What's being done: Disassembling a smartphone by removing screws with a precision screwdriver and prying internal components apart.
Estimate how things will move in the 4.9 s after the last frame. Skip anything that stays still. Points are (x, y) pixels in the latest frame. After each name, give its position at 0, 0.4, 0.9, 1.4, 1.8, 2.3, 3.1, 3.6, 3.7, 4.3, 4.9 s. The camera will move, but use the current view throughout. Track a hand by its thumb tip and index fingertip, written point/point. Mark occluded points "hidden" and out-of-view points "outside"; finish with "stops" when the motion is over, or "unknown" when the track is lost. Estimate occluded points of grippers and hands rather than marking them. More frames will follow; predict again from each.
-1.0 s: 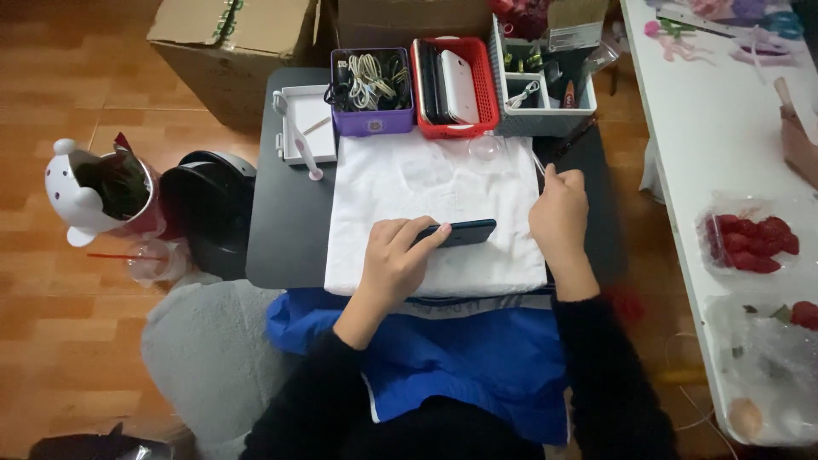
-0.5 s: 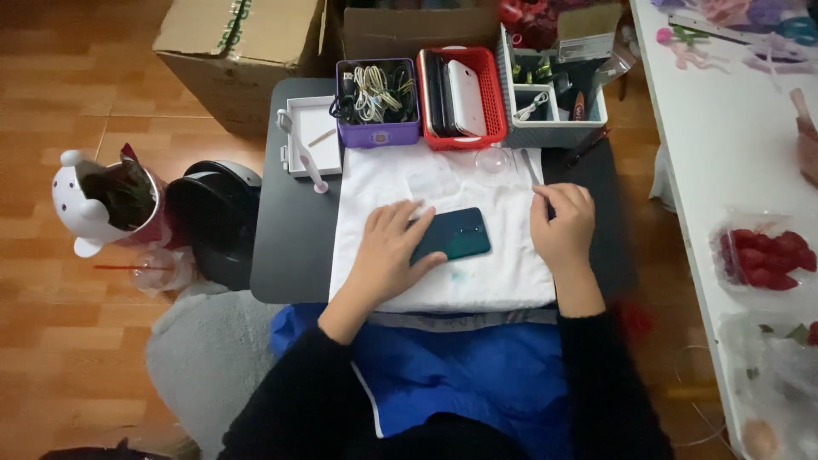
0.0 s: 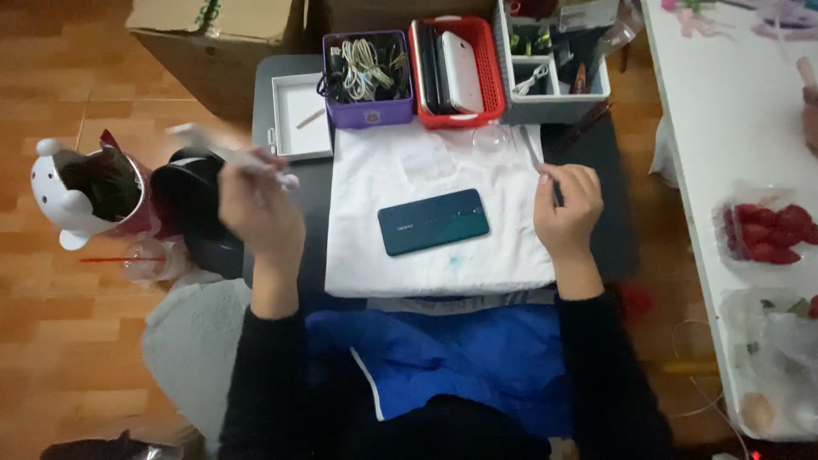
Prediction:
dark teal smartphone: (433, 221) (433, 221) (433, 221) (433, 221) (433, 225) (435, 218) (433, 208) (425, 198) stops
pink and white toothbrush: (236, 156) (406, 244) (434, 265) (478, 284) (521, 282) (482, 255) (431, 197) (463, 245) (452, 256) (456, 262) (475, 254)
left hand: (279, 162)/(280, 167) (420, 257)/(413, 242) (389, 257)/(383, 255) (389, 261)/(379, 261) (402, 259)/(393, 219) (385, 238)/(393, 212) (383, 233)/(387, 210) (380, 226)/(377, 220) stops
right hand: (542, 175)/(534, 173) (444, 277)/(432, 255) (467, 284)/(454, 274) (517, 312)/(508, 293) (538, 318)/(542, 299) (497, 296)/(501, 275) (443, 236)/(443, 214) (472, 274)/(463, 250) (471, 276)/(464, 252) (484, 291)/(474, 270) (486, 283)/(479, 270)

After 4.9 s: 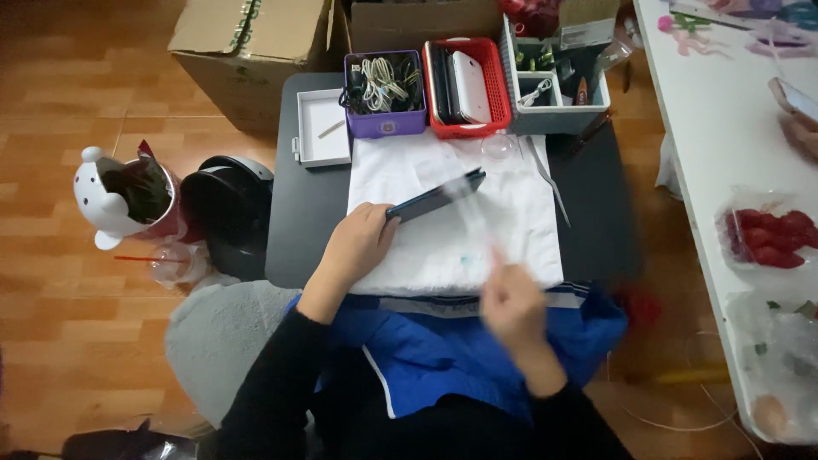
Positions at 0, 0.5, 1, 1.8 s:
dark teal smartphone: (435, 198) (425, 206) (434, 222) (419, 222)
pink and white toothbrush: (486, 239) (510, 234) stops
left hand: (394, 223)/(393, 218) (386, 223)/(387, 231) (381, 220)/(388, 200) (365, 232)/(380, 237)
right hand: (496, 276)/(489, 263) (535, 250)/(551, 226) (479, 220)/(474, 209) (459, 214)/(456, 215)

